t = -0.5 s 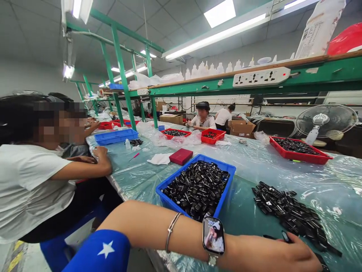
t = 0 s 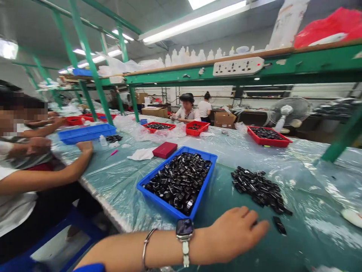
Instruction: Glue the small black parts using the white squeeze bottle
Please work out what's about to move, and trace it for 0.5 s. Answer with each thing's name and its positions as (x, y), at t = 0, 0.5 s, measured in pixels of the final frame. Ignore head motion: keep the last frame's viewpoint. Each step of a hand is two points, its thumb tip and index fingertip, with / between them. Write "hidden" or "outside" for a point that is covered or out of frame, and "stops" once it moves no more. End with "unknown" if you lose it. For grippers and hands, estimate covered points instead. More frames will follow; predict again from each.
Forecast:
small black part: (246, 218) (239, 223)
left hand: (249, 236)/(263, 229) (242, 226)/(243, 226)

